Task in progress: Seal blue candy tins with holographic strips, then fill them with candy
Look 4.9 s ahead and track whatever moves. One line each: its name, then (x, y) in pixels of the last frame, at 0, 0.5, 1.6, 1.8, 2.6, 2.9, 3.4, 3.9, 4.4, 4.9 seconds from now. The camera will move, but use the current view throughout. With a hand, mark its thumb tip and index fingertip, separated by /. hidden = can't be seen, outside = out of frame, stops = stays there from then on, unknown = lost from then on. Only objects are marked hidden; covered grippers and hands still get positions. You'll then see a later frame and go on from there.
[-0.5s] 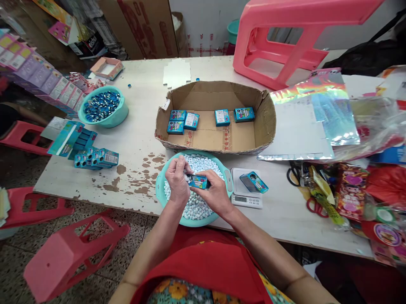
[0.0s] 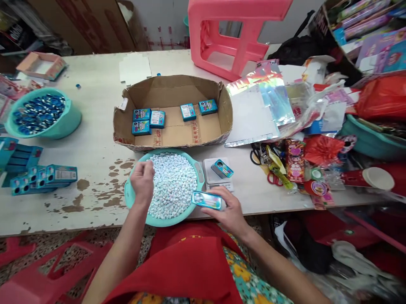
blue candy tin: (207, 200) (216, 203) hidden hidden (213, 202) (213, 202) (213, 202) (213, 202) (213, 202) hidden
blue candy tin: (222, 169) (222, 169) (175, 181) (184, 181) (221, 166) stops
blue candy tin: (141, 127) (141, 127) (141, 127) (141, 127) (145, 136) (151, 129) (175, 171) (223, 176) (190, 190) (165, 196)
left hand: (152, 162)/(154, 170) (155, 167)/(155, 174) (129, 157)/(142, 171) (134, 161)/(144, 174) (149, 143)/(148, 129) (154, 135)/(152, 120) (161, 161)/(172, 161) (178, 192)/(165, 176) (163, 173)/(163, 175) (133, 179)/(138, 182)
right hand: (202, 209)/(205, 193) (214, 211)/(217, 200) (169, 188)/(170, 178) (180, 187)/(182, 175) (228, 177)/(236, 171) (212, 175)/(216, 166) (195, 189)/(206, 168) (227, 179)/(228, 169) (188, 186)/(194, 176) (162, 202)/(162, 192)

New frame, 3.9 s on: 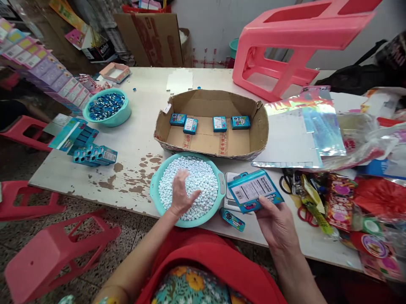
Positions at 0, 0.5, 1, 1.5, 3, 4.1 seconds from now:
blue candy tin: (255, 191) (217, 195) (192, 194) (185, 193) (193, 181) (203, 187)
left hand: (202, 194)/(193, 176) (189, 173)/(187, 175) (171, 170)/(173, 174) (169, 167)/(171, 172) (170, 155)/(174, 159) (187, 167)/(186, 171)
right hand: (259, 195)/(260, 185) (216, 191)/(221, 183) (188, 198)/(190, 190) (180, 198)/(184, 187) (188, 187)/(193, 177) (198, 191)/(204, 183)

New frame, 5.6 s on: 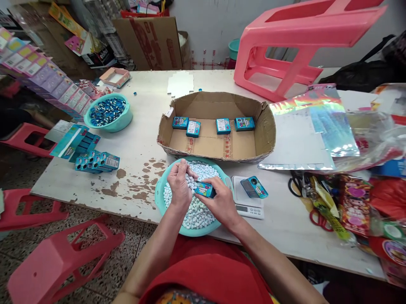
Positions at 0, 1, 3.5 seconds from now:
blue candy tin: (204, 189) (204, 189) (256, 190)
right hand: (198, 194)/(201, 185) (201, 195)/(204, 186) (280, 213)/(283, 208)

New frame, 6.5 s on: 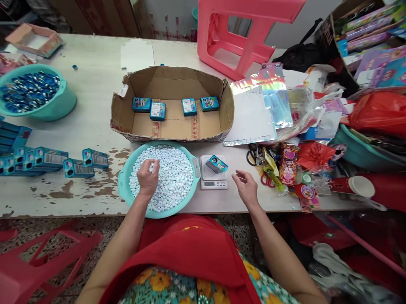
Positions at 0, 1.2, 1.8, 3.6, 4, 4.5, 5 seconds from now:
blue candy tin: (217, 165) (178, 179) (155, 183) hidden hidden hidden hidden
bunch of blue candy tins: (33, 160) (33, 160) (33, 160) outside outside outside outside
left hand: (158, 162)/(158, 164) (146, 153)/(156, 166) (145, 194)/(148, 171) (2, 194)/outside outside outside outside
right hand: (235, 176)/(236, 172) (174, 184)/(176, 175) (151, 193)/(152, 181) unknown

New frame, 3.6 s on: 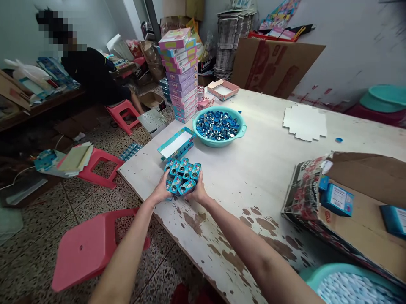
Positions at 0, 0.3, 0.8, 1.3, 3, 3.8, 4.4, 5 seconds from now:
bunch of blue candy tins: (183, 177) (177, 169) (171, 156) (169, 152) (194, 162) stops
left hand: (172, 193)/(169, 169) (168, 185)/(164, 163) (166, 171)/(159, 152) (165, 163)/(158, 146) (246, 235)/(234, 218) outside outside outside

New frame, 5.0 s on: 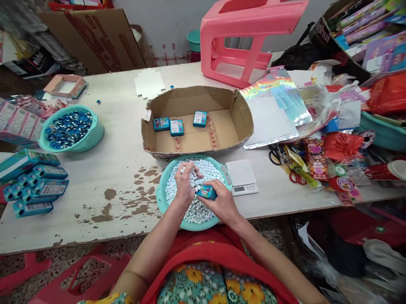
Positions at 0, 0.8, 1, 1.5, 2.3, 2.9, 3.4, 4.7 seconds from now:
blue candy tin: (206, 192) (204, 189) (205, 188) (215, 189) (210, 195) (208, 192) (211, 191) (240, 176)
left hand: (192, 164)/(193, 169) (194, 167)/(194, 170) (194, 167)/(195, 171) (191, 161)/(195, 164) (196, 173)/(195, 177) (194, 165)/(193, 171) (196, 165)/(195, 171) (191, 154)/(189, 155)
right hand: (200, 196)/(203, 186) (200, 195)/(201, 185) (200, 193)/(202, 184) (210, 194)/(214, 183) (208, 200)/(209, 190) (204, 197)/(206, 187) (205, 194)/(207, 184) (242, 180)/(245, 171)

